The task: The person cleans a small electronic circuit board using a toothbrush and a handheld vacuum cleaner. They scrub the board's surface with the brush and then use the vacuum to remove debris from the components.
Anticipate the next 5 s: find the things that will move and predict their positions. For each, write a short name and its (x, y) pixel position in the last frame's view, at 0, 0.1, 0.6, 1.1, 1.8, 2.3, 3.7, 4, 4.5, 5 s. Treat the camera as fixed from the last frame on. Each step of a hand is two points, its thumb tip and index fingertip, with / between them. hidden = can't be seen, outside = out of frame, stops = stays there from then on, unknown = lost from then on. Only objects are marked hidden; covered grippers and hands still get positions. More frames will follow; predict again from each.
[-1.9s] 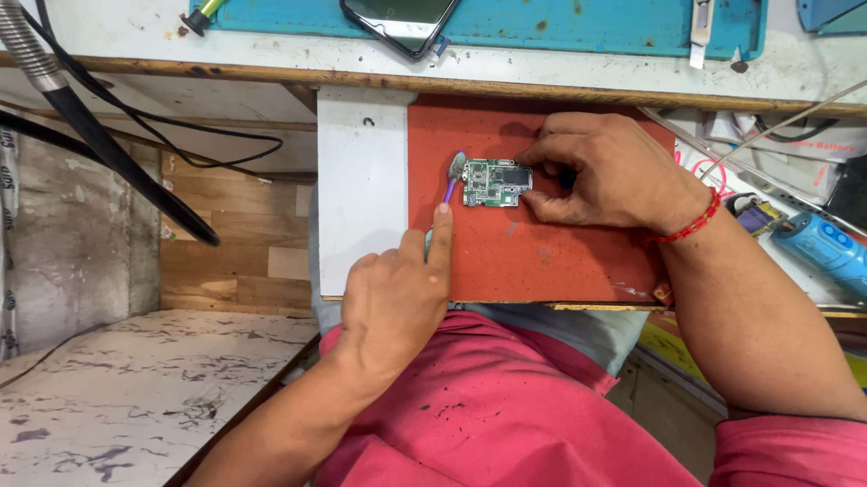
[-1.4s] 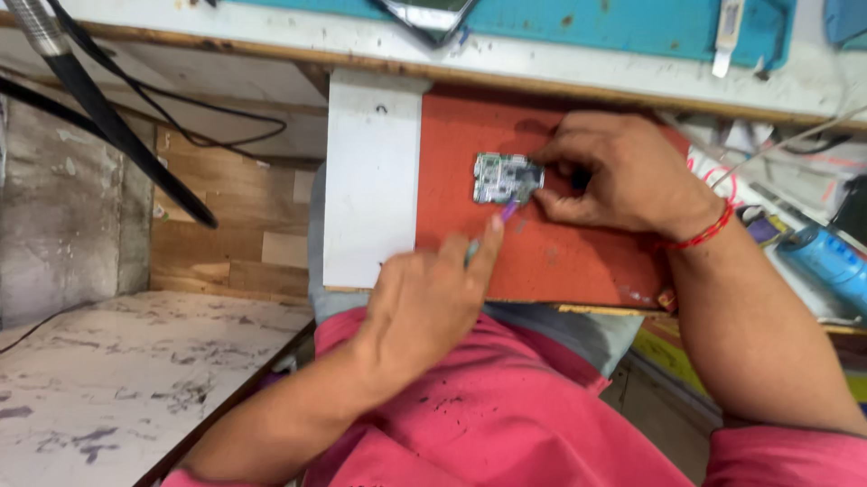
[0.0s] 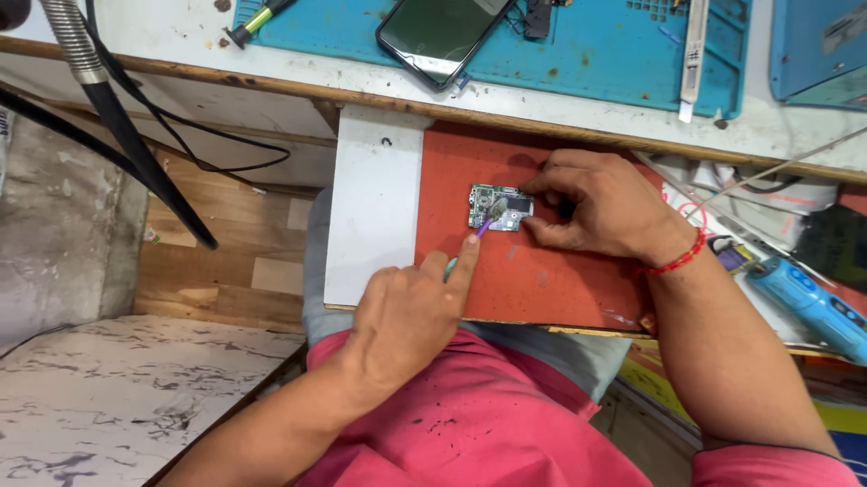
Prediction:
purple toothbrush: (462, 254) (459, 246) (487, 268) (590, 245) (532, 243) (549, 261) (519, 254) (536, 224) (527, 246) (541, 225)
small green circuit board: (500, 208) (502, 208) (480, 199) (506, 213) (503, 202) (504, 208) (495, 201) (489, 202) (490, 201) (494, 192)
left hand: (441, 287)/(466, 240) (460, 272)/(476, 234) (479, 293)/(477, 264) (489, 238)/(481, 189) (491, 233)/(475, 181) (487, 234)/(473, 187) (483, 233)/(469, 183) (480, 232)/(466, 183) (482, 235)/(460, 190) (477, 234)/(462, 182)
right hand: (530, 225)/(528, 195) (533, 224)/(529, 192) (493, 297)/(479, 273) (597, 278)/(573, 210) (548, 262)/(515, 210) (577, 280)/(543, 228) (539, 268)/(510, 218) (541, 247)/(515, 197) (550, 267)/(521, 214) (550, 255)/(518, 200)

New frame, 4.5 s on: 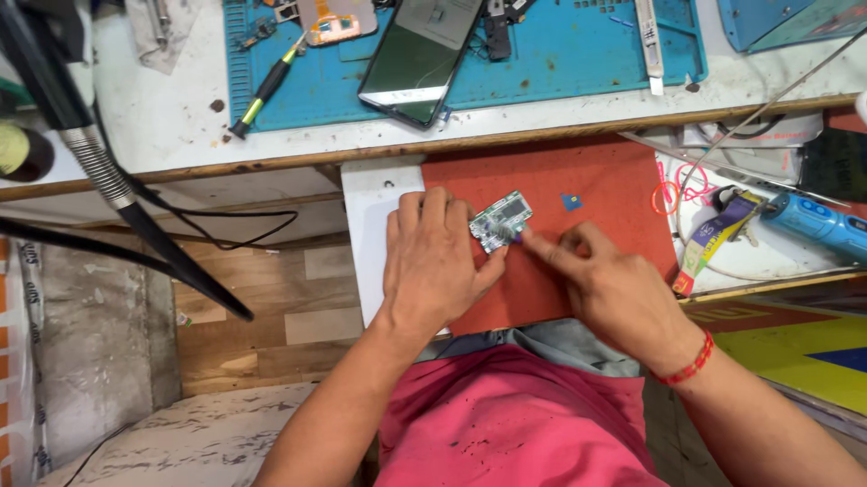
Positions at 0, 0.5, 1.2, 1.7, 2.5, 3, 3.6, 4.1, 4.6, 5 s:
purple toothbrush: (545, 254) (552, 231) (558, 240) (556, 222) (530, 260) (533, 248) (557, 234) (553, 232) (568, 230) (543, 252)
right hand: (572, 269)/(531, 226) (568, 257)/(525, 213) (580, 271)/(538, 222) (571, 248)/(528, 207) (561, 265)/(508, 229) (562, 272)/(515, 227) (572, 261)/(536, 216) (565, 259)/(527, 218) (582, 267)/(543, 218) (573, 271)/(532, 222)

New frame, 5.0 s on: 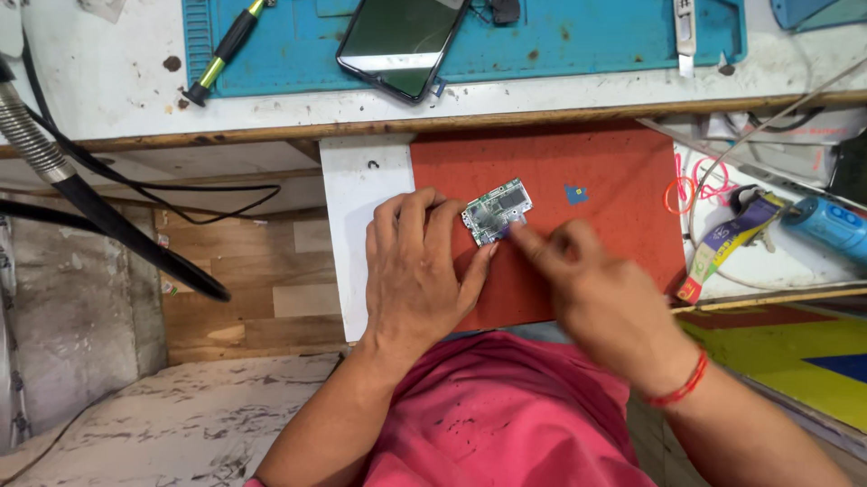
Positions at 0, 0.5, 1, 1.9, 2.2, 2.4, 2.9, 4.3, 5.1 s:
purple toothbrush: (538, 252) (545, 247) (557, 218) (564, 233) (529, 256) (550, 255) (570, 224) (529, 234) (521, 244)
right hand: (568, 274)/(528, 219) (571, 255)/(531, 205) (566, 254)/(528, 203) (580, 270)/(534, 214) (560, 263)/(508, 214) (581, 279)/(524, 225) (582, 270)/(546, 211) (552, 254)/(509, 199) (550, 256)/(498, 210)

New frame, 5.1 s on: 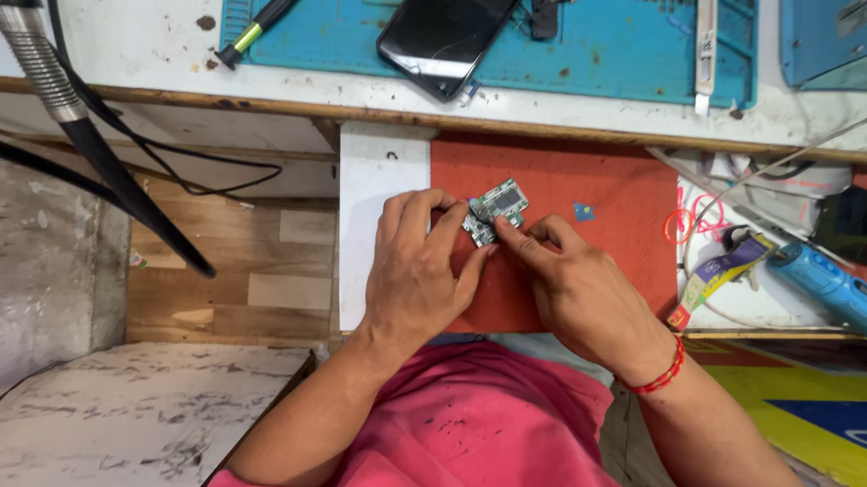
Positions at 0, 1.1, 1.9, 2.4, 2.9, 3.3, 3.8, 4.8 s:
purple toothbrush: (524, 248) (555, 223) (554, 232) (530, 233) (518, 245) (505, 262) (551, 263) (519, 273)
left hand: (484, 251)/(467, 204) (484, 252)/(468, 189) (486, 254)/(470, 195) (480, 249)/(467, 190) (482, 250)/(467, 184) (481, 258)/(471, 196) (485, 254)/(480, 200) (487, 252)/(482, 199)
right hand: (550, 263)/(507, 211) (564, 256)/(524, 205) (559, 271)/(521, 218) (539, 270)/(504, 218) (535, 272)/(500, 217) (533, 285)/(493, 231) (558, 292)/(533, 237) (536, 301)/(501, 242)

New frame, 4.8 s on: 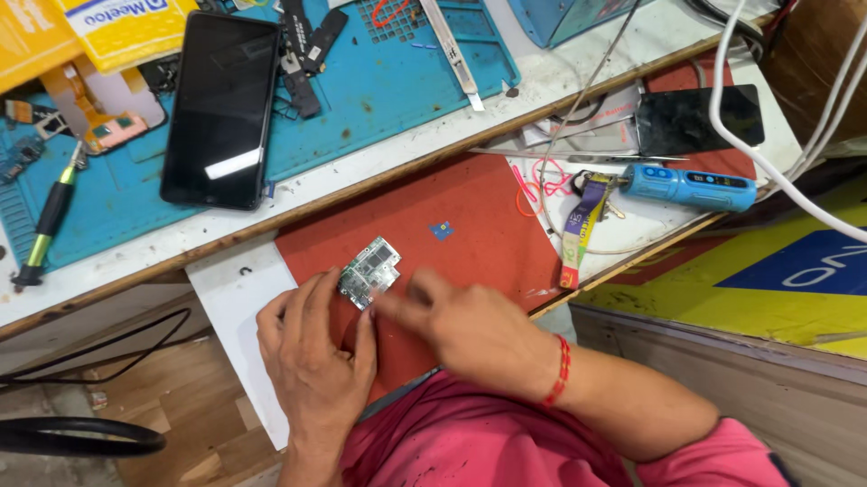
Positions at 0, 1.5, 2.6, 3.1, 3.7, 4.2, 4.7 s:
purple toothbrush: (406, 313) (408, 269) (409, 297) (417, 288) (434, 305) (418, 289) (404, 289)
small green circuit board: (368, 272) (362, 269) (361, 271) (362, 290) (361, 299) (354, 279) (355, 279)
right hand: (433, 328)/(376, 294) (432, 288)/(381, 260) (442, 308)/(377, 286) (447, 289)/(385, 289) (461, 312)/(397, 292) (445, 307)/(387, 282) (432, 310)/(375, 276)

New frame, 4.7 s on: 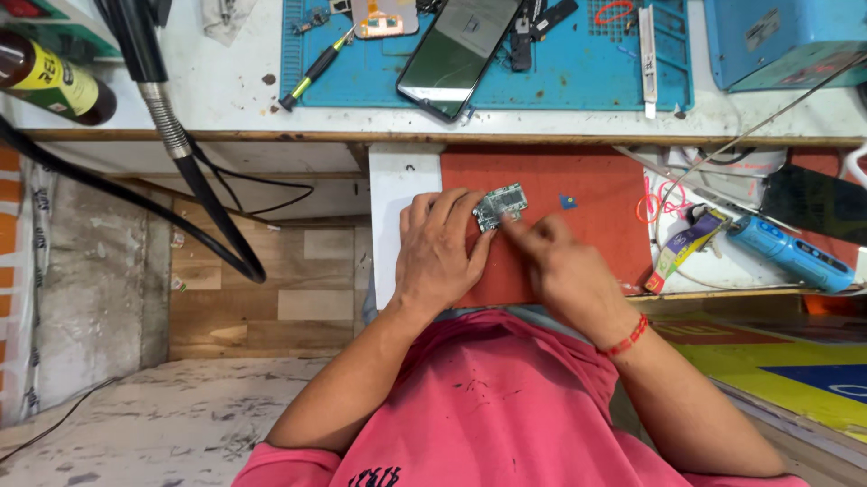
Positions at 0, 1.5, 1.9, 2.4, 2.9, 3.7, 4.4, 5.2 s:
purple toothbrush: (523, 237) (542, 213) (532, 222) (513, 210) (494, 248) (478, 247) (481, 259) (479, 248)
left hand: (489, 238)/(479, 194) (489, 224)/(479, 180) (488, 229)/(477, 186) (491, 224)/(471, 189) (498, 250)/(499, 244) (470, 288)/(470, 256) (465, 314)/(469, 261) (457, 291)/(468, 247)
right hand: (536, 263)/(506, 216) (551, 232)/(527, 186) (542, 242)/(523, 196) (519, 232)/(509, 197) (527, 243)/(529, 164) (530, 215)/(523, 166) (518, 223)/(510, 179) (522, 209)/(509, 179)

